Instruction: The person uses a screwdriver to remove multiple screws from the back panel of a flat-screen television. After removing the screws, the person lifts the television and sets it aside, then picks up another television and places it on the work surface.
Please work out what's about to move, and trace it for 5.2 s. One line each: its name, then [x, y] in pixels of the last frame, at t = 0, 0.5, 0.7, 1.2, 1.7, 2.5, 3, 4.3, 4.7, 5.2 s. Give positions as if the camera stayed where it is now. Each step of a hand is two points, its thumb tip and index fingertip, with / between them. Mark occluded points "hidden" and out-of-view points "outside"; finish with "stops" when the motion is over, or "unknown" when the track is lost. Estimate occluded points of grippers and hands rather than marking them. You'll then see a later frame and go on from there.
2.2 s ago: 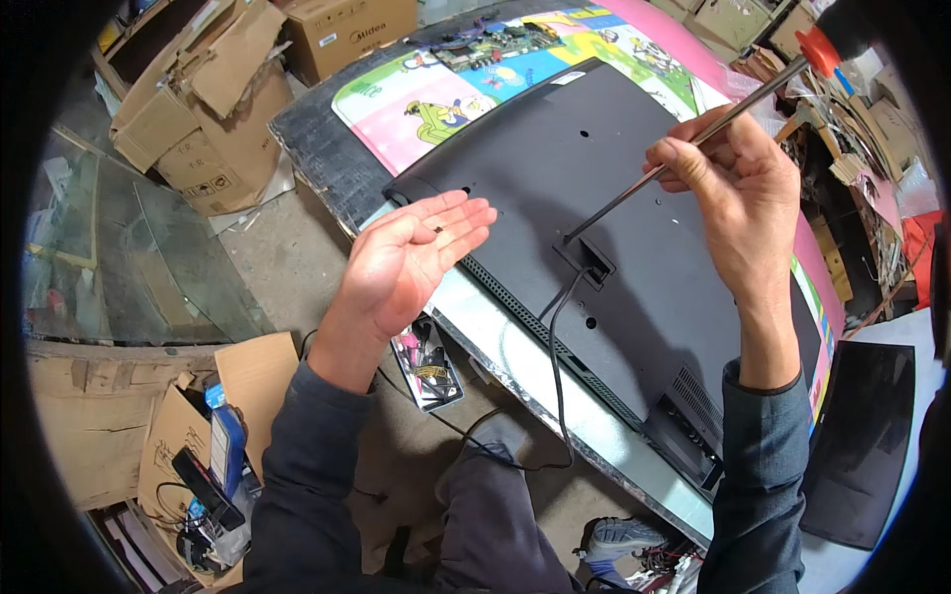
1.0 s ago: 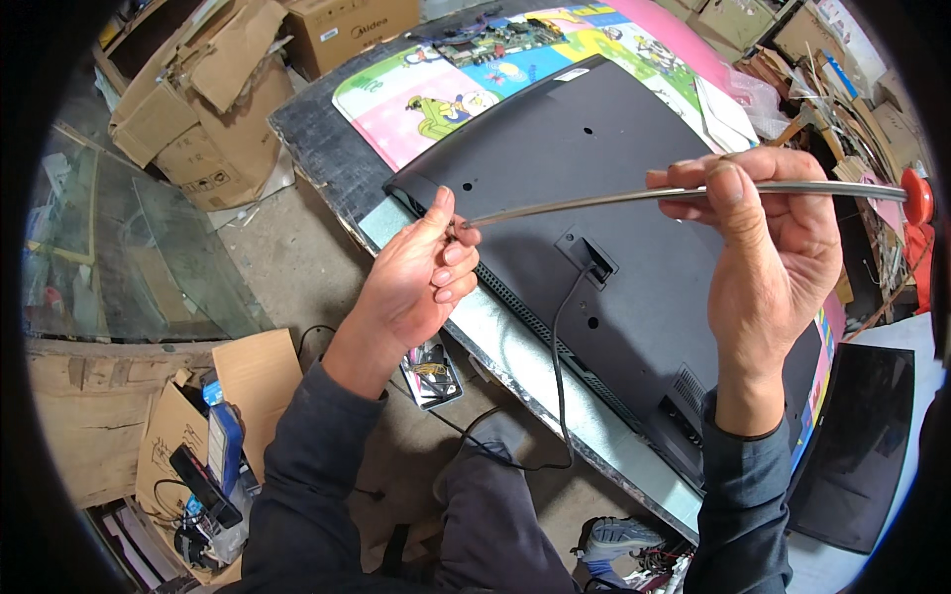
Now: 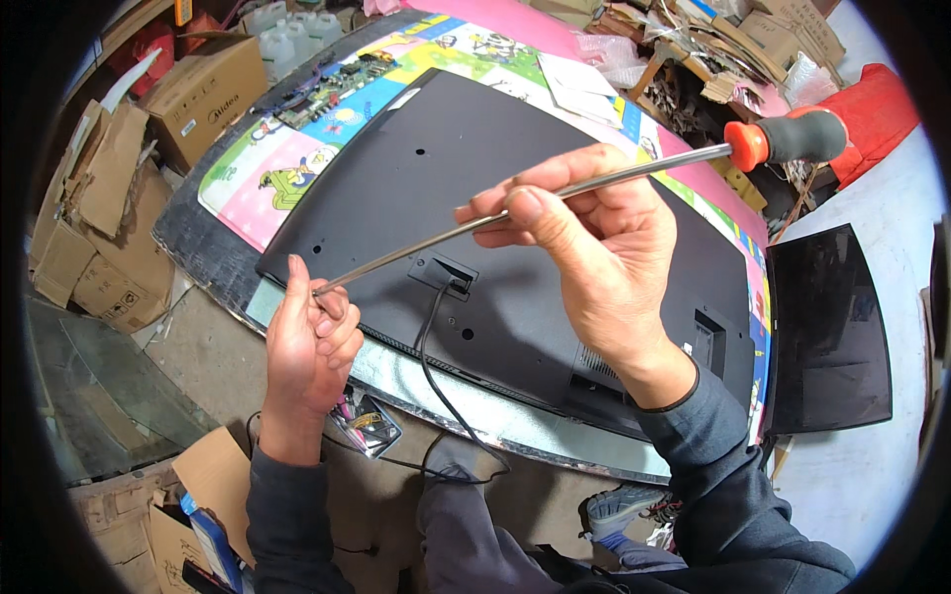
long screwdriver with red and black handle: [602, 181] [652, 86] [592, 51] [498, 41] [465, 44] [450, 40] [472, 25] [304, 110] [285, 125] [288, 128]
left hand: [284, 263]/[323, 317] [346, 301]/[370, 302] [353, 317]/[376, 310] [338, 343]/[365, 336] [344, 377]/[366, 358] [342, 386]/[355, 383] [352, 386]/[368, 384] [310, 339]/[329, 357] [302, 315]/[299, 311] [309, 317]/[303, 311]
right hand: [525, 194]/[525, 178] [600, 83]/[597, 79] [540, 62]/[536, 61] [468, 52]/[475, 56] [445, 46]/[451, 46] [421, 42]/[433, 48] [449, 45]/[454, 41] [285, 136]/[292, 135] [263, 158]/[276, 147] [270, 151]/[280, 148]

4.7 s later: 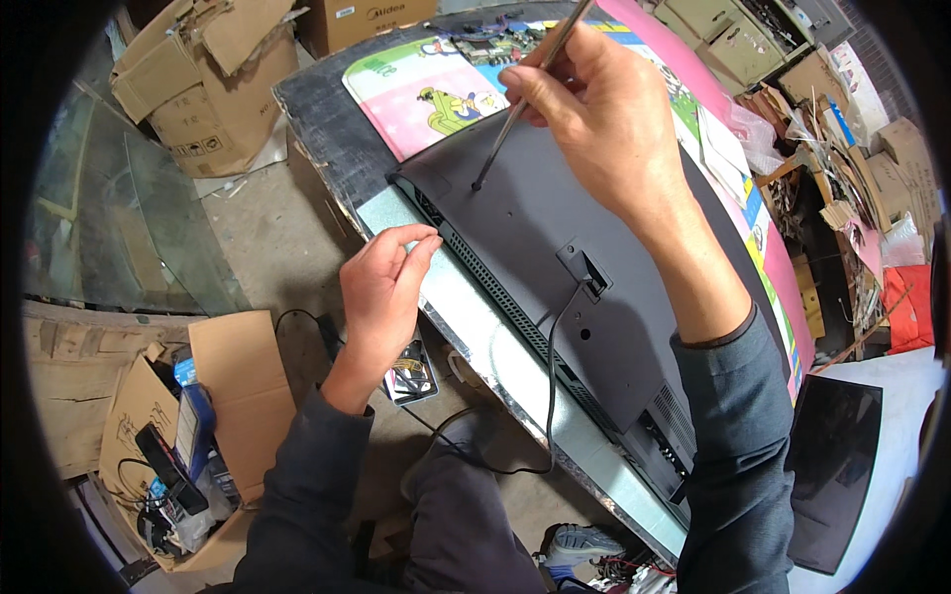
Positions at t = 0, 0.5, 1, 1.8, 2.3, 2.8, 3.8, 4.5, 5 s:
long screwdriver with red and black handle: [550, 59] [560, 65] [598, 62] [667, 92] [629, 63] [549, 63] [534, 30] [523, 17] [642, 124]
left hand: [433, 241]/[427, 235] [434, 246]/[428, 237] [445, 229]/[438, 218] [455, 232]/[450, 222] [453, 207]/[435, 179] [401, 303]/[412, 269] [413, 331]/[423, 325] [414, 316]/[413, 309] [424, 290]/[416, 282]
right hand: [512, 74]/[525, 72] [530, 73]/[537, 76] [573, 54]/[586, 55] [617, 96]/[614, 93] [590, 62]/[588, 55] [530, 54]/[537, 61] [529, 69]/[534, 79] [514, 81]/[536, 80] [602, 125]/[606, 136]

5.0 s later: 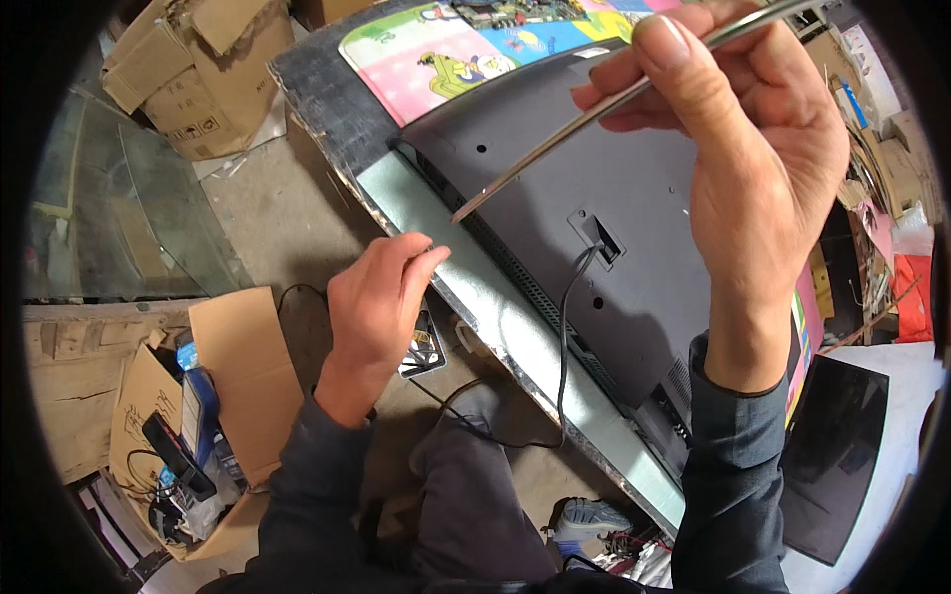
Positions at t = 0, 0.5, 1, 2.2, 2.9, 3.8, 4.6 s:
long screwdriver with red and black handle: [669, 67] [651, 160] [739, 191] [781, 289] [781, 295] [782, 291] [770, 284]
left hand: [431, 253]/[423, 244] [466, 257]/[459, 245] [503, 265]/[501, 253] [430, 138]/[426, 124] [422, 72]/[429, 59] [402, 33]/[406, 38] [410, 54]/[398, 56]
right hand: [626, 66]/[630, 78] [650, 174]/[652, 167] [721, 225]/[721, 209] [708, 287]/[715, 285] [713, 287]/[709, 289] [723, 283]/[707, 287] [714, 277]/[693, 283]

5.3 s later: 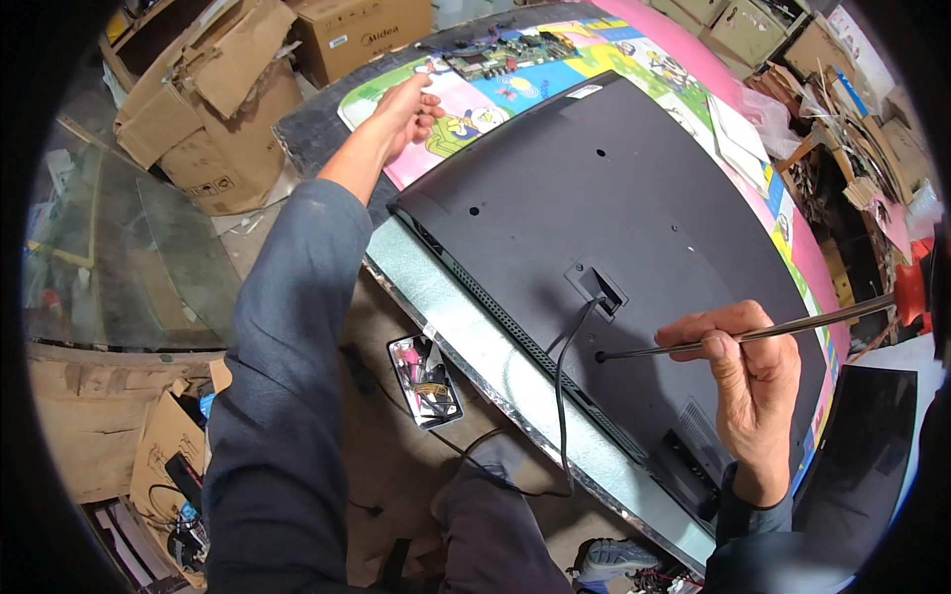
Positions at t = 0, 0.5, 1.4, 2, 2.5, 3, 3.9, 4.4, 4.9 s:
long screwdriver with red and black handle: [776, 330] [790, 341] [793, 328] [783, 338] [796, 349] [736, 295] hidden hidden hidden
left hand: [432, 86]/[432, 104] [438, 106]/[425, 108] [432, 256]/[438, 293] [488, 345]/[495, 377] [486, 347]/[493, 380] [542, 445]/[539, 474] [680, 563]/[671, 574] [683, 573]/[668, 587] [679, 589]/[665, 592]
right hand: [706, 332]/[692, 346] [704, 348]/[704, 340] [693, 348]/[709, 332] [697, 353]/[713, 343] [688, 352]/[708, 356] [685, 340]/[703, 336] unknown

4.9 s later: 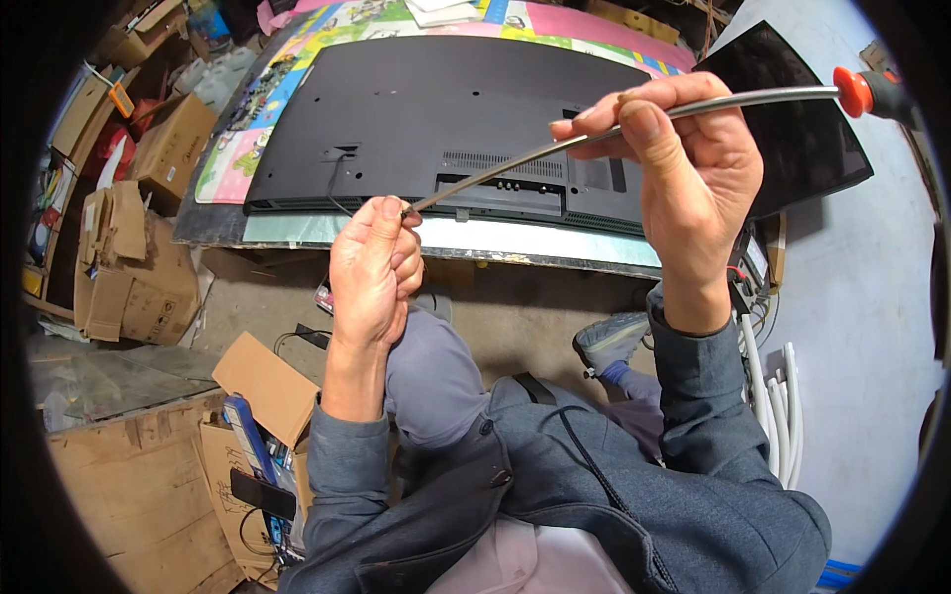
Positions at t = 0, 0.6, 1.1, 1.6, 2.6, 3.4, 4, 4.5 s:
long screwdriver with red and black handle: [676, 113] [676, 135] [682, 140] [688, 148] [515, 11] [504, 16] [496, 21] [496, 20]
left hand: [386, 200]/[411, 220] [400, 199]/[425, 222] [396, 202]/[418, 223] [395, 189]/[423, 208] [543, 272]/[569, 256] [529, 268]/[558, 250] stops
right hand: [645, 111]/[629, 98] [660, 127]/[646, 120] [661, 139]/[649, 127] [634, 145]/[634, 132] [497, 24]/[502, 28] [488, 30]/[486, 32] [486, 20]/[489, 20] [484, 19]/[492, 21]

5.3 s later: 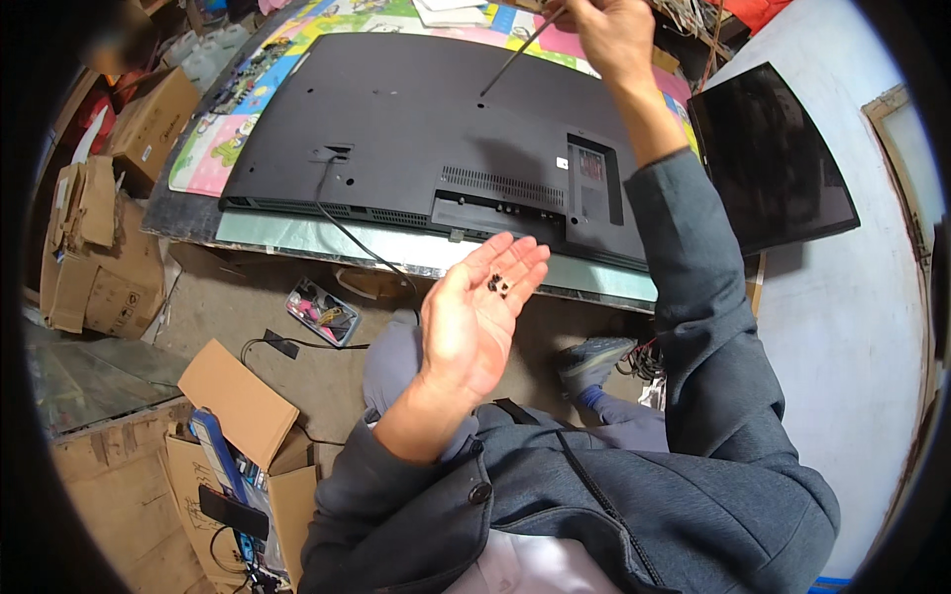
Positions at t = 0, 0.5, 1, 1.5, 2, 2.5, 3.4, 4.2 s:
long screwdriver with red and black handle: [553, 18] [762, 132] [774, 201] [761, 207] [762, 211] [767, 221] [775, 239] [694, 217]
left hand: [486, 262]/[513, 237] [501, 252]/[523, 235] [485, 236]/[514, 244] [481, 238]/[506, 238] [500, 250]/[516, 235] [500, 252]/[512, 236] [510, 261]/[522, 247] [512, 257]/[527, 235]
right hand: outside [777, 123]/[762, 109] [805, 194]/[790, 178] [783, 196]/[769, 182] [785, 204]/[772, 191] unknown

